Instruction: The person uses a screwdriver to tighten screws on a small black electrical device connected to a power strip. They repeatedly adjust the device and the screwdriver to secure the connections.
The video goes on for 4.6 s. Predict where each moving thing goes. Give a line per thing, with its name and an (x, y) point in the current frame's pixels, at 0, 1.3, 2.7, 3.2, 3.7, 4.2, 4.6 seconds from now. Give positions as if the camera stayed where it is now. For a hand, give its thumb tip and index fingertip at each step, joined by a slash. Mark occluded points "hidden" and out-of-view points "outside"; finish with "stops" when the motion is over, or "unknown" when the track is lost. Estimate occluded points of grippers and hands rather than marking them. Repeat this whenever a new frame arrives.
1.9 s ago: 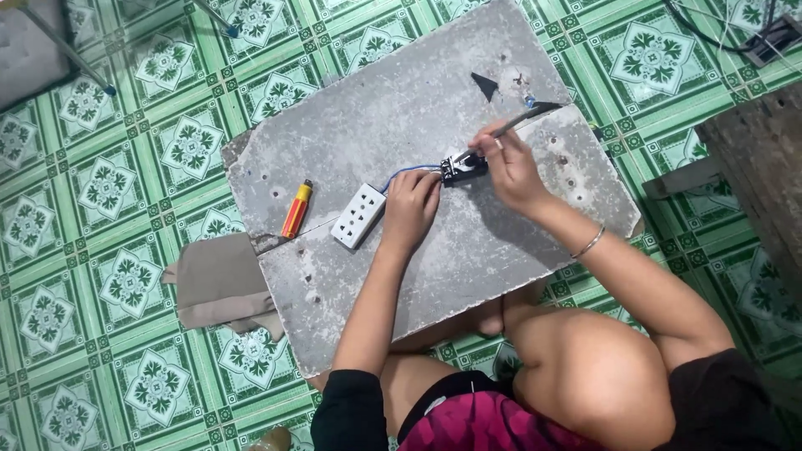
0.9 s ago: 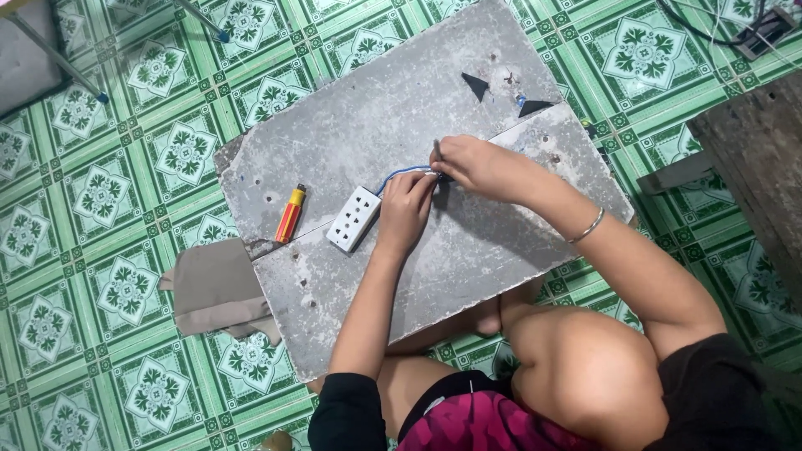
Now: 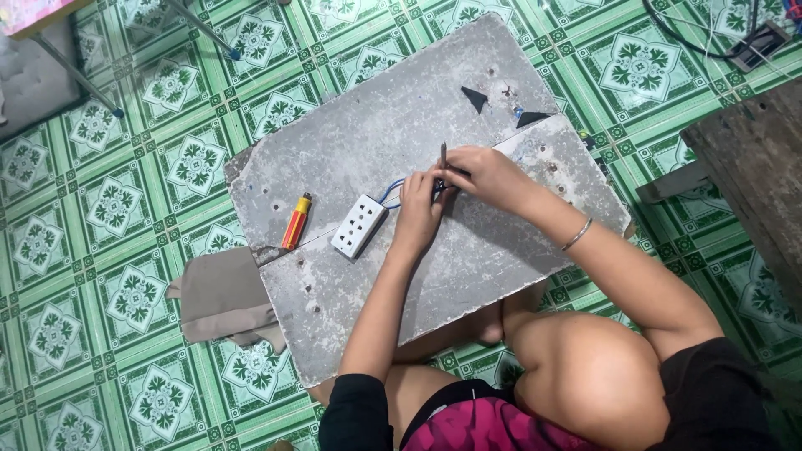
right hand: (439, 173)/(440, 172) (442, 163)/(438, 163) (434, 183)/(448, 180) (441, 183)/(448, 186) (451, 178)/(443, 163) (462, 165)/(447, 164) (446, 159)/(440, 154)

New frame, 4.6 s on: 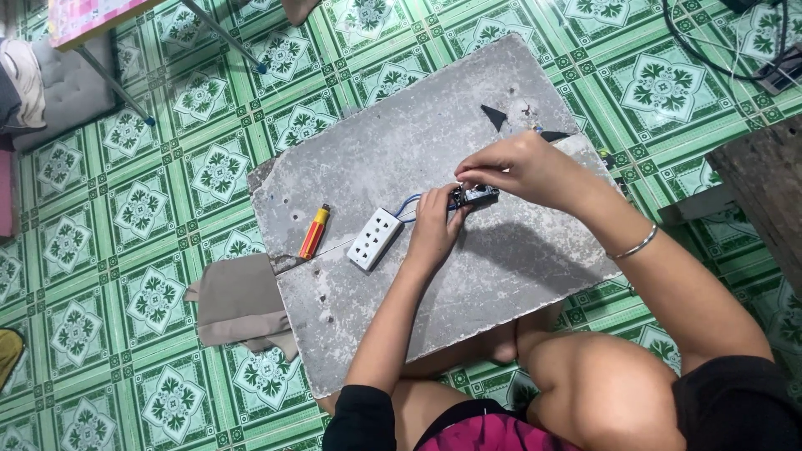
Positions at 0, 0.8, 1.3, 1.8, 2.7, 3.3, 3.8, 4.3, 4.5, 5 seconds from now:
right hand: (466, 175)/(459, 169) (469, 177)/(451, 175) (462, 178)/(451, 183) (458, 175)/(450, 179) (465, 159)/(449, 176) (455, 168)/(448, 171) (453, 160)/(449, 159) (454, 150)/(450, 153) (457, 164)/(451, 162) (463, 182)/(459, 182)

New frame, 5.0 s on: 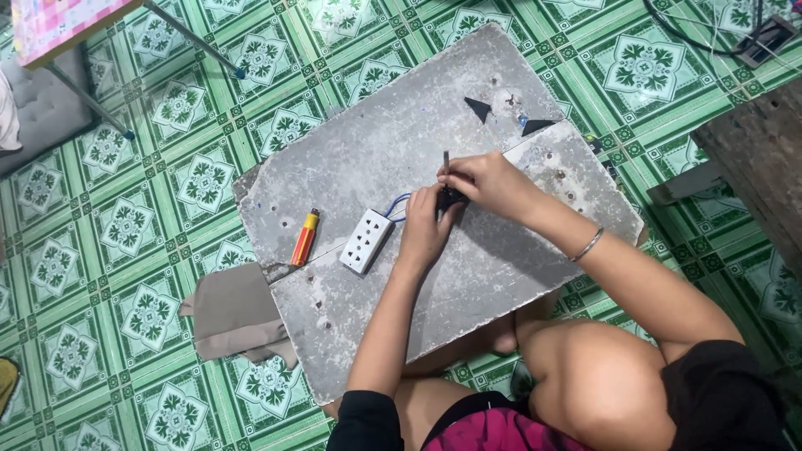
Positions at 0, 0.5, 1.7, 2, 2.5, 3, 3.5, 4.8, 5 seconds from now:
thin metal screwdriver: (446, 170) (450, 165) (451, 174) (451, 169) (448, 173) (482, 166) (484, 166) (480, 158) (481, 156)
small black electrical breaker: (451, 197) (449, 196) (463, 192) (466, 190) (458, 195) (465, 192) stops
right hand: (448, 176)/(445, 176) (448, 176)/(445, 171) (450, 163)/(477, 143) (449, 150)/(478, 152) (443, 154)/(475, 162) (490, 147)/(525, 164) (493, 150)/(524, 164) (478, 153)/(489, 144) (482, 160)/(486, 138)

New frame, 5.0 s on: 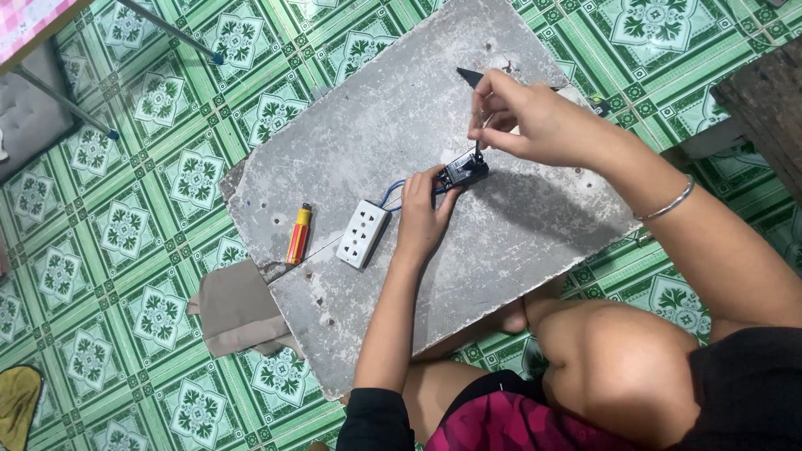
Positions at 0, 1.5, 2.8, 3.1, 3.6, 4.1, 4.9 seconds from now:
right hand: (480, 137)/(483, 112) (482, 156)/(478, 149) (500, 106)/(486, 101) (489, 110)/(499, 101) (491, 105)/(484, 95) (497, 136)/(486, 125) (484, 124)/(474, 123)

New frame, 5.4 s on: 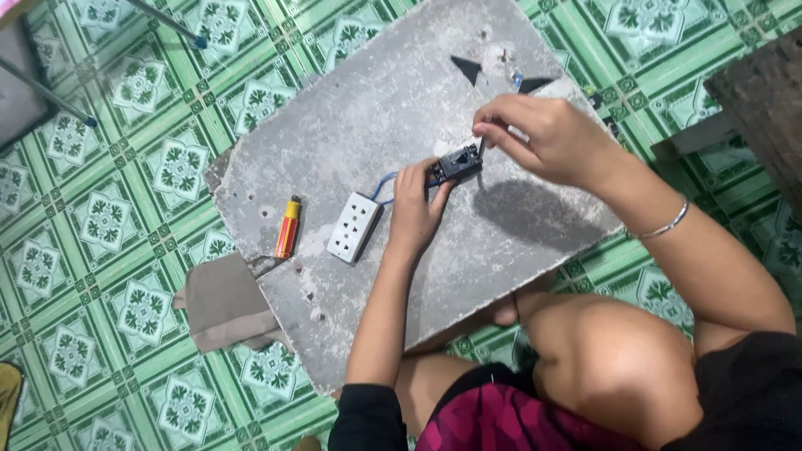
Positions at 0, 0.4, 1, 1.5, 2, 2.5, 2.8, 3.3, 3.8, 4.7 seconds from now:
right hand: (482, 124)/(482, 127) (481, 127)/(474, 128) (481, 119)/(478, 120) (494, 132)/(491, 128) (488, 121)/(480, 73) (499, 126)/(479, 129) (493, 109)/(491, 107) (512, 131)/(492, 133) (498, 116)/(496, 110) (492, 143)/(482, 131)

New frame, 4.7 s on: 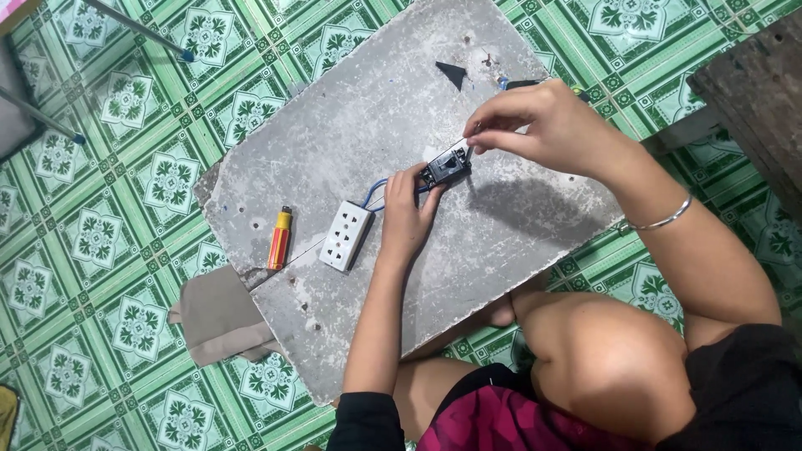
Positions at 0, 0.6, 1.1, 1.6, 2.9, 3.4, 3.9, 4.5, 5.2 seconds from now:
thin metal screwdriver: (474, 140) (472, 138) (466, 133) (474, 154) (486, 106) (468, 131) (460, 128) stops
right hand: (479, 145)/(469, 133) (470, 138)/(462, 133) (464, 136)/(461, 134) (485, 159)/(473, 154) (475, 113)/(469, 115) (465, 138)/(462, 145) (468, 127)/(448, 105) (463, 118)/(454, 111) (467, 121)/(456, 120)

